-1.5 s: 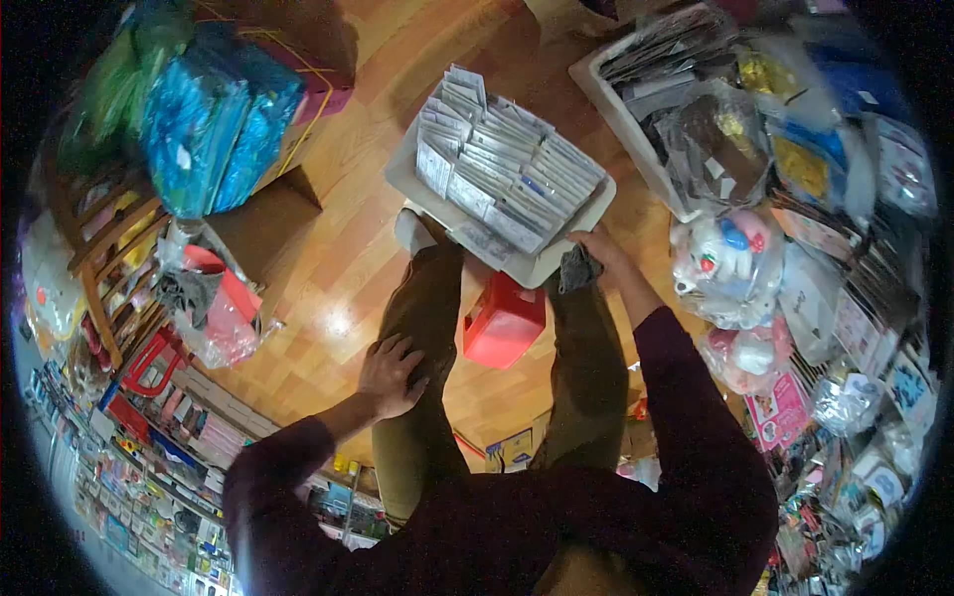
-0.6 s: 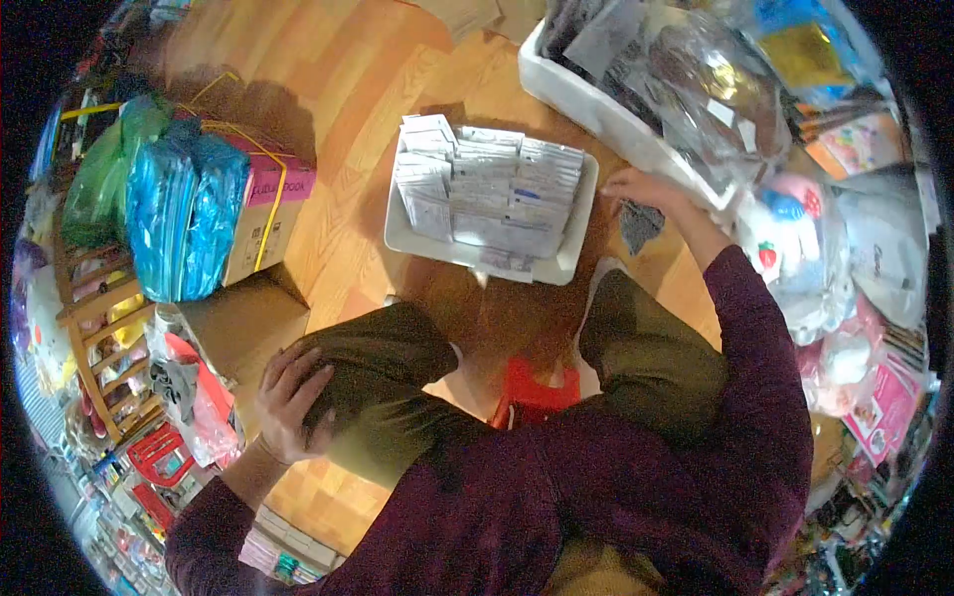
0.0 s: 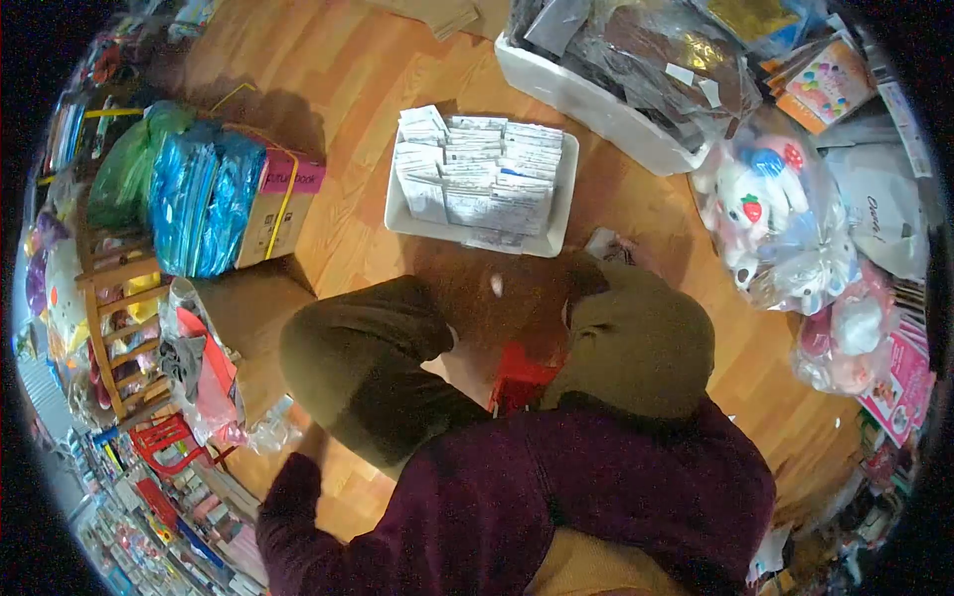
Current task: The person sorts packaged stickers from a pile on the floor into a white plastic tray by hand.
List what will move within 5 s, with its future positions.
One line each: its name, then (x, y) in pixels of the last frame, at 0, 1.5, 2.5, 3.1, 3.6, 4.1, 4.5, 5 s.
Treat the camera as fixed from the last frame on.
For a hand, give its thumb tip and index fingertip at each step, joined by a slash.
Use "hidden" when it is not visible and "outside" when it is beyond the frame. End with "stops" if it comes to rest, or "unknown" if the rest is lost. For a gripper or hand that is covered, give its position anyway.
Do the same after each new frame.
white plastic tray: (481, 191) (481, 191) (485, 191) (508, 212) (551, 296) (549, 305) (554, 287) (589, 224)
grey knitted cloth: (614, 253) (658, 297) (750, 445) (747, 448) (740, 443) (725, 440) (726, 445) (719, 457)
pile of white sticker packets: (477, 174) (477, 174) (481, 174) (500, 195) (557, 283) (557, 290) (559, 274) (597, 214)
left hand: (287, 326)/(293, 302) (369, 207)/(384, 205) (452, 247)/(449, 235) (504, 269)/(501, 266) (547, 353)/(550, 345) (536, 324)/(535, 309) (517, 309)/(518, 308) (549, 251)/(542, 244)
right hand: (624, 222)/(620, 231) (658, 274)/(655, 280) (819, 440)/(825, 404) (808, 431)/(808, 395) (800, 425)/(795, 392) (788, 420)/(781, 382) (791, 419)/(787, 381) (789, 431)/(777, 397)

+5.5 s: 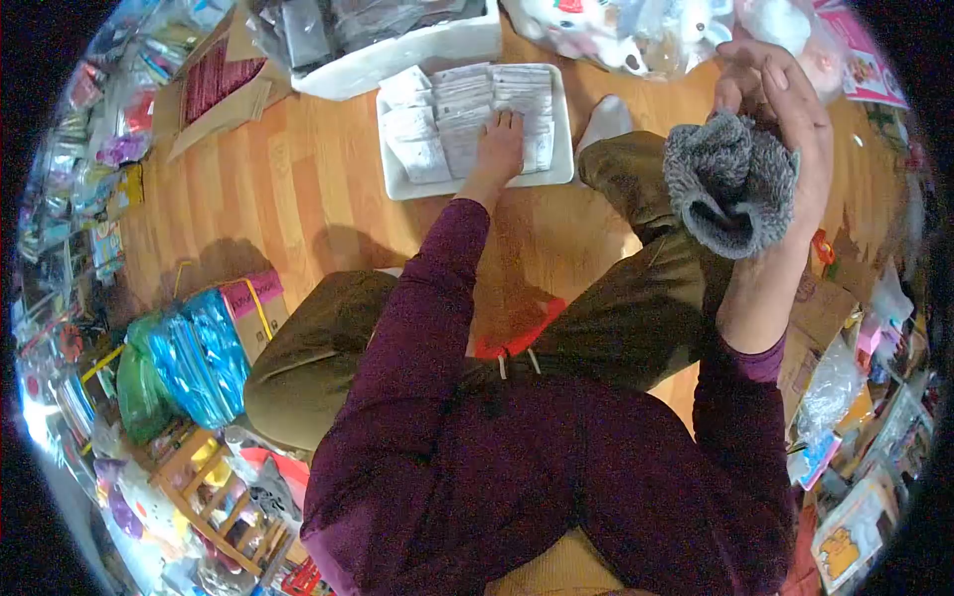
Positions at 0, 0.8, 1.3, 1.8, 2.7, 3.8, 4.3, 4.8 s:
white plastic tray: (475, 131) (475, 131) (475, 131) (475, 131) (475, 131) (462, 146) (276, 217) (267, 268)
grey knitted cloth: (730, 183) (749, 194) (750, 199) (742, 187) (740, 183) (668, 175) (566, 208) (542, 144)
pile of white sticker packets: (465, 119) (471, 131) (473, 132) (472, 128) (471, 125) (457, 128) (256, 212) (262, 249)
left hand: (517, 143)/(515, 112) (524, 210)/(525, 179) (499, 207)/(483, 176) (471, 180)/(478, 171) (460, 161)/(448, 143) (434, 191)/(435, 187) (221, 281)/(223, 271) (232, 310)/(238, 310)
right hand: (772, 62)/(732, 48) (805, 77)/(756, 69) (804, 90)/(760, 77) (794, 73)/(753, 65) (787, 80)/(751, 61) (688, 36)/(641, 35) (552, 30)/(490, 44) (504, 39)/(496, 46)

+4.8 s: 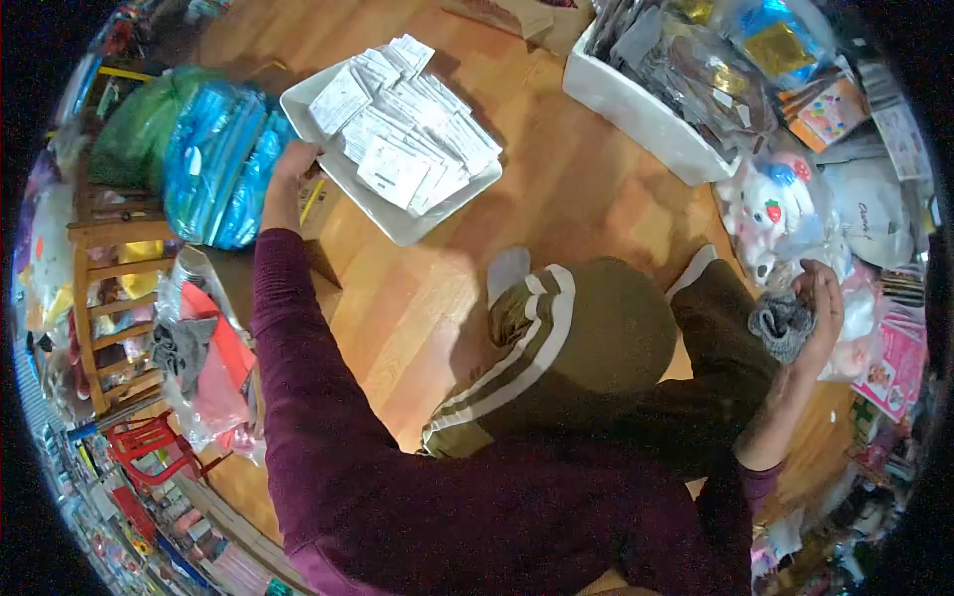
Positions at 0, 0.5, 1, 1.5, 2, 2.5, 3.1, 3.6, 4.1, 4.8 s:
white plastic tray: (392, 146) (423, 188) (424, 182) (400, 97) (542, 116) (619, 226) (613, 202) (619, 195) stops
grey knitted cloth: (781, 323) (772, 320) (607, 278) (629, 275) (642, 275) (690, 273) (665, 272) (650, 273) (643, 225) (649, 192)
pile of white sticker packets: (405, 127) (437, 175) (440, 174) (441, 163) stops
small white sticker packet: hidden hidden hidden (523, 207) (523, 207) (523, 207) (523, 207) (535, 212) (534, 183) (600, 150)
left hand: (323, 147)/(326, 152) (363, 171)/(362, 174) (388, 155)/(379, 148) (421, 123)/(391, 80) (510, 141)/(508, 75) (579, 205)/(583, 203) (600, 225)/(597, 239) (528, 213)/(536, 184) (523, 174)/(521, 167) (582, 144)/(592, 138)
right hand: (820, 274)/(806, 263) (799, 276)/(790, 270) (622, 235)/(617, 239) (644, 236)/(641, 240) (657, 237)/(651, 242) (714, 241)/(707, 247) (688, 243)/(682, 249) (673, 248)/(653, 248) (673, 217)/(647, 205) (665, 157)/(644, 148)

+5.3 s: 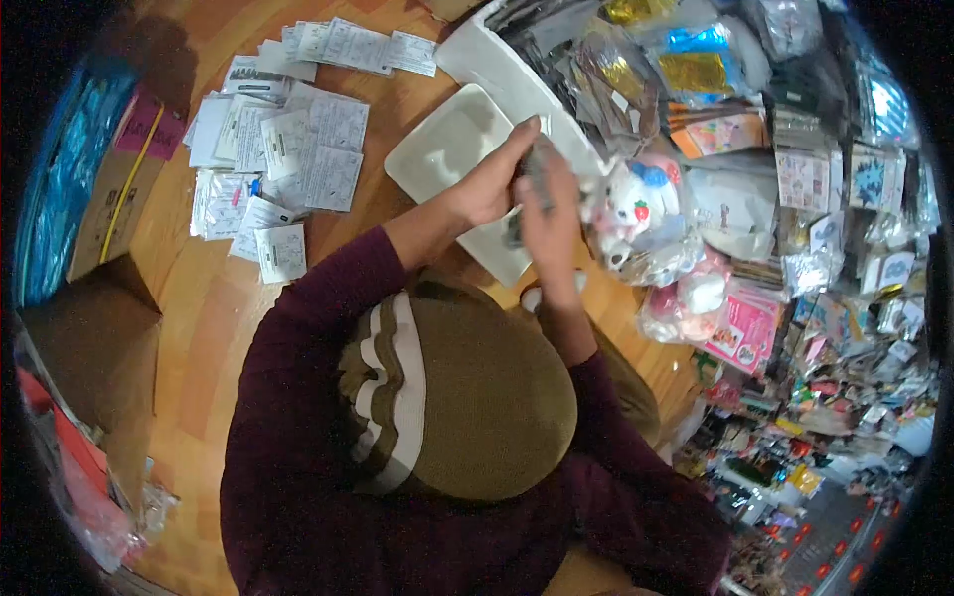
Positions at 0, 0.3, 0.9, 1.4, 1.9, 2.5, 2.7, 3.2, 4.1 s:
white plastic tray: (465, 171) (465, 171) (465, 171) (465, 171) (479, 184) (490, 192) stops
grey knitted cloth: (531, 186) (561, 197) (550, 281) (557, 284) (534, 242) (474, 229) (468, 261) (475, 309) (452, 282)
small white sticker packet: (528, 146) (548, 190) (514, 216) (529, 218) (533, 190) (464, 165) stops
left hand: (531, 128)/(540, 133) (553, 178)/(571, 177) (514, 201)/(520, 201) (509, 210)/(511, 208) (417, 178)/(414, 156) (414, 220)/(408, 194) (408, 219)/(404, 195) unknown
right hand: (523, 184)/(545, 151) (571, 183)/(585, 158) (543, 244)/(538, 237) (555, 240)/(553, 237) (549, 214)/(542, 214) (483, 199)/(474, 208) (459, 239)/(473, 235) (467, 289)/(480, 281) (479, 253)/(454, 255)

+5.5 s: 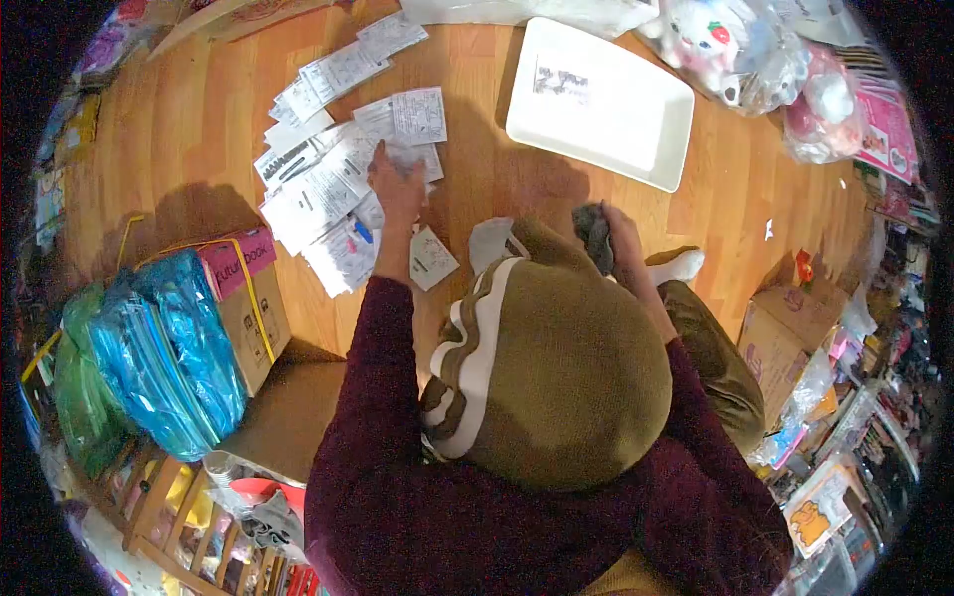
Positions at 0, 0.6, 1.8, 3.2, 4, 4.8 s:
grey knitted cloth: (593, 235) (512, 195) (601, 208) (610, 156) (583, 110) (605, 165)
white sticker packet: (411, 164) (508, 151) (548, 138) (576, 80) (557, 74) (556, 66)
left hand: (424, 159)/(383, 139) (478, 136)/(510, 132) (527, 134)/(530, 134) (472, 131)/(464, 129) (457, 144)/(448, 139) (436, 130)/(408, 102)
right hand: (604, 203)/(591, 211) (502, 206)/(494, 171) (606, 166)/(590, 172) (618, 126)/(603, 129) (587, 78)/(595, 85) (621, 135)/(604, 132)

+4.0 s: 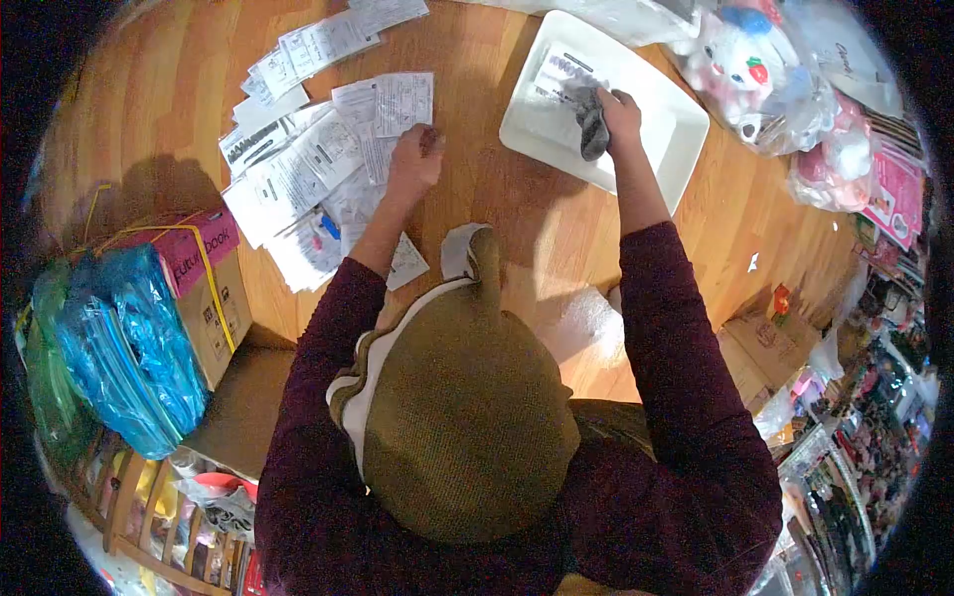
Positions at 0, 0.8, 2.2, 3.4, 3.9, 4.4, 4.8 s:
grey knitted cloth: (587, 119) (602, 187) (536, 239) (584, 176) (573, 217) (506, 156) (548, 147)
white sticker packet: (404, 103) (404, 96) (531, 159) (568, 74) stops
white sticker packet: hidden hidden (386, 152) (392, 146) (384, 142) (439, 139) (498, 192)
left hand: (442, 142)/(433, 133) (421, 122)/(394, 87) (500, 156)/(495, 159) (411, 140)/(395, 128) (414, 165)/(385, 129) (411, 152)/(418, 130) (470, 193)/(486, 177)
right hand: (599, 87)/(606, 93) (626, 158)/(607, 151) (570, 188)/(543, 187) (600, 141)/(582, 144) (591, 178)/(574, 180) (511, 160)/(518, 130) (545, 143)/(542, 127)

